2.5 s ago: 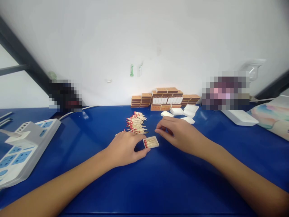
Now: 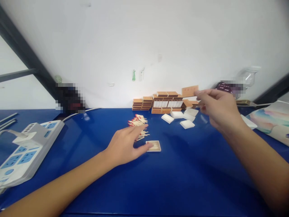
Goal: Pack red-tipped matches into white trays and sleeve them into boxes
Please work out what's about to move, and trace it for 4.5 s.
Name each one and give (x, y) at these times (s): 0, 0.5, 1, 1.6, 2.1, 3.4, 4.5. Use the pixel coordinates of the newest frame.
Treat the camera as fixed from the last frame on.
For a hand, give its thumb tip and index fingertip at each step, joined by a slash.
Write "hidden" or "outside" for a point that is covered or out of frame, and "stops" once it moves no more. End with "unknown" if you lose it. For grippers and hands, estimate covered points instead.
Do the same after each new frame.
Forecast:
white tray full of matches: (154, 146) (153, 145) (160, 130) (161, 127) (160, 130) (160, 121) hidden
brown matchbox sleeve: (190, 91) (146, 127) (144, 128) (146, 129) (146, 129) (148, 124) (151, 122)
left hand: (150, 143)/(147, 125) (145, 135)/(142, 124) (141, 134)/(142, 125) (141, 136)/(144, 124) (141, 135)/(145, 125) (142, 126)/(143, 120) (148, 130)/(142, 121)
right hand: (192, 94)/(192, 97) (156, 143)/(156, 136) (165, 135)/(163, 131) (166, 131)/(161, 125) (165, 133)/(160, 126) (164, 120)/(158, 117) (156, 126)/(152, 116)

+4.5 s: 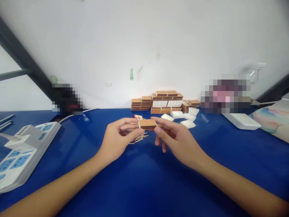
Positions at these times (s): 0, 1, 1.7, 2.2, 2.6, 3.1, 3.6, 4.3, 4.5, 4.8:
brown matchbox sleeve: (148, 124) (146, 123) (135, 98) stops
white matchbox tray: (167, 118) (167, 118) (167, 118) (167, 118) (167, 118) (166, 118) (142, 156) (144, 151) stops
left hand: (145, 132)/(140, 123) (143, 130)/(138, 122) (135, 101)/(130, 98) (138, 102)/(131, 105) (137, 100)/(130, 101) (130, 127)/(127, 129) (128, 140)/(122, 138) (123, 134)/(118, 138) (120, 132)/(124, 132) (121, 136)/(126, 138)
right hand: (154, 128)/(150, 117) (150, 140)/(151, 114) (158, 131)/(154, 132) (159, 132)/(155, 133) (183, 109)/(183, 113) (169, 122)/(171, 125) (152, 160)/(156, 166) (153, 154)/(154, 158) (154, 152)/(151, 153) (155, 149)/(152, 152)

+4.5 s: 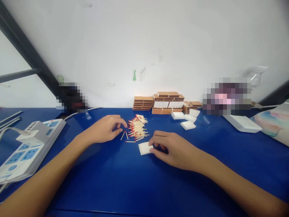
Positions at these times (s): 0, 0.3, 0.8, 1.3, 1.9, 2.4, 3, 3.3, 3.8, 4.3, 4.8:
white matchbox tray: (145, 148) (146, 148) (146, 148) (147, 151) (149, 152) (146, 152) (150, 152) (150, 153) (151, 154) stops
red-tipped match: (127, 136) (127, 136) (126, 139) (125, 137) (135, 144) (146, 152) (150, 154) (149, 155) hidden hidden hidden
left hand: (122, 130)/(127, 130) (123, 134)/(128, 136) (127, 138)/(125, 138) (126, 136)/(122, 137) (149, 148)/(148, 149) (142, 144)/(148, 143) (146, 158)/(153, 146) (147, 161)/(153, 142) (149, 160)/(159, 137) (149, 161)/(158, 137) (150, 163)/(158, 139)
right hand: (154, 149)/(151, 150) (156, 147)/(153, 150) (155, 146)/(153, 150) (154, 153)/(154, 154) (155, 141)/(158, 145) (151, 144)/(153, 149) (149, 160)/(153, 154) (155, 150)/(155, 153) (152, 156)/(155, 156) (154, 156)/(159, 158) (153, 157)/(159, 158)

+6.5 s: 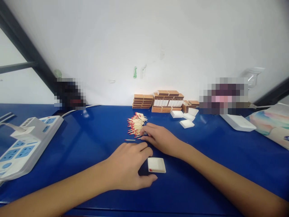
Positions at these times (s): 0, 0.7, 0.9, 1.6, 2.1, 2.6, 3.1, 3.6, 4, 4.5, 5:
white matchbox tray: (157, 165) (153, 151) (148, 142) (149, 144) (149, 145) (151, 147) (151, 150) (150, 148) (147, 143) (153, 154) (163, 176)
red-tipped match: hidden (151, 132) (154, 137) (152, 142) (151, 145) (151, 146) (150, 151) (150, 151) hidden hidden hidden
red-tipped match: hidden hidden hidden hidden hidden hidden (144, 134) (145, 134) (148, 142) (152, 151) (152, 151)
left hand: (153, 177)/(150, 159) (145, 157)/(144, 150) (142, 148)/(141, 142) (143, 149)/(142, 143) (143, 150)/(143, 144) (143, 152)/(143, 145) (144, 158)/(143, 151) (143, 154)/(142, 148) (141, 148)/(140, 142) (145, 161)/(145, 154) (151, 180)/(151, 172)
right hand: (143, 137)/(143, 137) (156, 131)/(157, 133) (159, 134)/(160, 137) (157, 139)/(160, 142) (156, 145)/(161, 149) (157, 144)/(159, 147) (150, 137)/(151, 137) (150, 132)/(152, 134) (155, 139)/(156, 141) (151, 137)/(151, 139) (142, 137)/(140, 136)

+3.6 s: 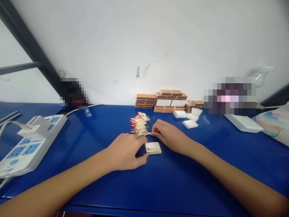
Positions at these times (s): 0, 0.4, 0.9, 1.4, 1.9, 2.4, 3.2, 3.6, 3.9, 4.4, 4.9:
white matchbox tray: (153, 148) (151, 143) (156, 154) (166, 176) (163, 167) (151, 140) (139, 122) (139, 125) (146, 137) (150, 155) (149, 154)
red-tipped match: (148, 134) (151, 141) (155, 151) (155, 151) (155, 151) hidden hidden hidden hidden hidden hidden
red-tipped match: hidden hidden (143, 136) (142, 137) (143, 138) (150, 140) hidden hidden hidden hidden hidden
red-tipped match: (133, 140) (133, 140) (133, 140) (133, 140) (133, 140) (134, 142) (135, 146) (138, 144) (146, 135) hidden hidden
left hand: (146, 154)/(145, 147) (144, 148)/(143, 142) (148, 160)/(148, 153) (154, 180)/(154, 172) (151, 173)/(152, 165) (145, 146)/(143, 139) (132, 128)/(132, 121) (133, 132)/(133, 124) (139, 142)/(139, 136) (141, 161)/(136, 155) (141, 159)/(138, 153)
right hand: (153, 132)/(155, 134) (158, 139)/(159, 141) (154, 136)/(155, 139) (145, 137)/(143, 136) (146, 136)/(147, 139) (156, 137)/(156, 140) (141, 142)/(142, 144) (144, 142)/(146, 144) (152, 133)/(152, 136) (144, 134)/(143, 135) (147, 134)/(149, 136)

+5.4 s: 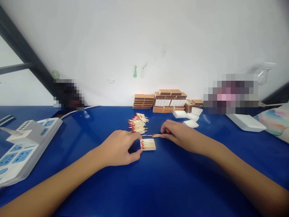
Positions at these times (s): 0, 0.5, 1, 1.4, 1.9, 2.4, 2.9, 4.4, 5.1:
white matchbox tray: (148, 144) (149, 144) (149, 144) (149, 145) (149, 143) (149, 143) (149, 144) (153, 148) (156, 156)
small bunch of matches: (156, 136) (158, 134) (158, 135) (157, 135) (155, 136) (157, 136) (148, 142) (153, 147) (153, 147)
left hand: (140, 150)/(141, 143) (141, 149)/(142, 143) (141, 150)/(142, 144) (141, 150)/(142, 144) (141, 149)/(142, 141) (141, 148)/(142, 142) (142, 149)/(141, 144) (147, 154)/(146, 146) (149, 165)/(149, 155)
right hand: (162, 133)/(164, 136) (164, 132)/(166, 134) (166, 132)/(168, 136) (160, 135)/(161, 135) (158, 135)/(161, 137) (159, 135)/(162, 137) (154, 141)/(154, 143) (159, 129)/(164, 131) (151, 135)/(152, 137)

